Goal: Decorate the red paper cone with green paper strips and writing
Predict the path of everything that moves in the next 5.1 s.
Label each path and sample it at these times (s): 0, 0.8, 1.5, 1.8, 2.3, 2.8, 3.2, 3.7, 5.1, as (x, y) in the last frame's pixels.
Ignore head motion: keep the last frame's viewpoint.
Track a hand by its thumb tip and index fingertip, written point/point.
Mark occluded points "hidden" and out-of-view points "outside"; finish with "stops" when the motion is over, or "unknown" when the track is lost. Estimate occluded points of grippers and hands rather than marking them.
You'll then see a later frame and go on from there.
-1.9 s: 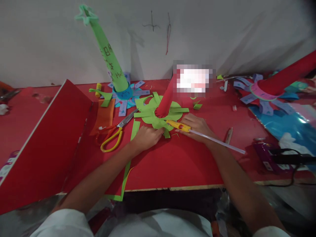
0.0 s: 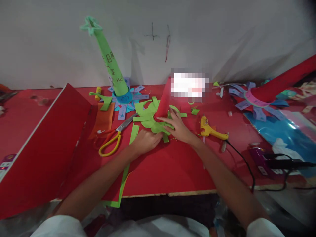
red paper cone with green base: (163, 109) (174, 106) (167, 111) (164, 114) (164, 114) (164, 114) (164, 114) (164, 114) (162, 111)
left hand: (159, 137)/(158, 137) (162, 145)/(166, 143) (161, 142)/(163, 142) (159, 141)/(161, 140) (159, 141)/(162, 140) (160, 142)/(163, 141) (161, 142)/(163, 141) (161, 142)/(163, 141) (151, 129)/(159, 122)
right hand: (163, 125)/(157, 119) (174, 116)/(172, 104) (174, 120)/(164, 109) (178, 117)/(179, 101) (175, 117)/(179, 114) (173, 119)/(176, 118) (172, 121)/(176, 118) (174, 118)/(177, 118) (167, 124)/(161, 119)

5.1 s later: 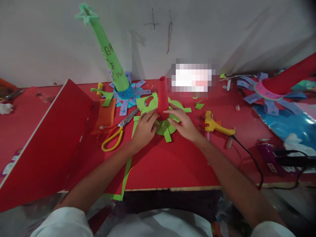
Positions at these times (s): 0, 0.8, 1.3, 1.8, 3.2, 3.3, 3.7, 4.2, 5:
small rounded green paper piece: (199, 106) (199, 106) (199, 106) (199, 106) (165, 123) stops
left hand: (153, 124)/(160, 117) (155, 126)/(163, 118) (155, 125)/(163, 115) (153, 120)/(159, 119) (163, 129)/(165, 121) (162, 128)/(165, 121) (159, 127)/(164, 126) (159, 126)/(163, 126) (162, 128)/(163, 121)
right hand: (169, 119)/(163, 114) (169, 118)/(164, 115) (170, 118)/(165, 114) (177, 114)/(172, 113) (166, 124)/(165, 124) (166, 124)/(165, 123) (168, 119)/(167, 119) (165, 124)/(165, 121) (164, 125)/(167, 124)

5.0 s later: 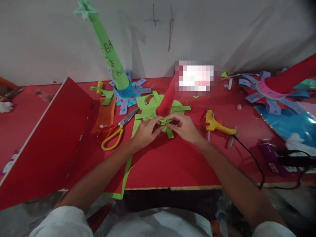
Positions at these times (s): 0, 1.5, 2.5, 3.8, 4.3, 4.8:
left hand: (163, 127)/(164, 120) (159, 124)/(161, 114) (161, 125)/(166, 117) (159, 126)/(165, 117) (158, 125)/(162, 116) (164, 128)/(162, 117)
right hand: (165, 124)/(167, 123) (163, 126)/(160, 123) (163, 128)/(158, 125) (164, 129)/(160, 126) (167, 122)/(167, 124) (165, 122)/(170, 123)

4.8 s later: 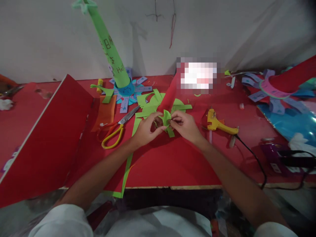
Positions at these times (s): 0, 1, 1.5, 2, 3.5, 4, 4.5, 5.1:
small rounded green paper piece: (166, 118) (163, 120) (164, 119) (164, 122) (166, 122) (163, 122) (163, 119) (160, 119)
left hand: (165, 127)/(162, 116) (163, 120)/(159, 114) (163, 122)/(162, 123) (161, 119)/(159, 123) (165, 125)/(164, 115) (162, 120)/(162, 119) (165, 121)/(157, 126) (159, 117)/(157, 122)
right hand: (166, 121)/(171, 122) (169, 119)/(163, 117) (165, 122)/(165, 124) (166, 122)/(168, 127) (168, 121)/(166, 117) (166, 126)/(166, 126) stops

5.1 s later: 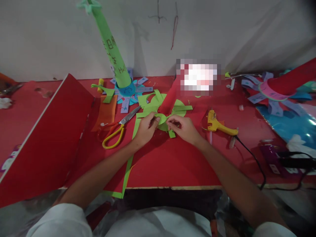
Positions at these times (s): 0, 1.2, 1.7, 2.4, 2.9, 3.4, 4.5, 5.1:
yellow-handled scissors: (119, 125) (130, 119) (153, 123) (177, 120) (182, 116) hidden (183, 118) (183, 117)
small rounded green paper piece: (161, 119) (134, 100) (153, 92) (178, 79) (166, 66) (167, 65) (176, 73) (177, 73)
left hand: (161, 118)/(159, 122) (135, 103)/(133, 105) (149, 92)/(141, 104) (184, 77)/(171, 92) (174, 68)/(164, 77) (176, 71)/(167, 76) (182, 82)/(174, 89) (183, 82)/(173, 91)
right hand: (167, 123)/(167, 125) (169, 122)/(168, 124) (164, 130)/(161, 130) (161, 138)/(165, 131) (176, 130)/(173, 128) unknown

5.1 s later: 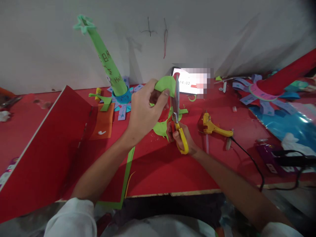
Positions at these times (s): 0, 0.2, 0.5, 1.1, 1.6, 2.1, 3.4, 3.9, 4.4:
small rounded green paper piece: (166, 84) (166, 84) (165, 83) (168, 86) (164, 83) (169, 87) (163, 89) (157, 88) (160, 84)
left hand: (173, 91)/(165, 99) (172, 91)/(164, 99) (173, 88)/(164, 97) (173, 92)/(165, 101) (166, 87)/(159, 99) (170, 92)/(165, 99) (164, 85)/(159, 87) (153, 81)/(156, 82) (161, 85)/(158, 86)
right hand: (173, 133)/(169, 132) (174, 133)/(169, 132) (173, 133)/(171, 134) (173, 132)/(168, 132) (172, 132)/(172, 133) (171, 130)/(169, 131) (168, 130)/(173, 131) (168, 129)/(173, 132) (171, 130)/(167, 130)

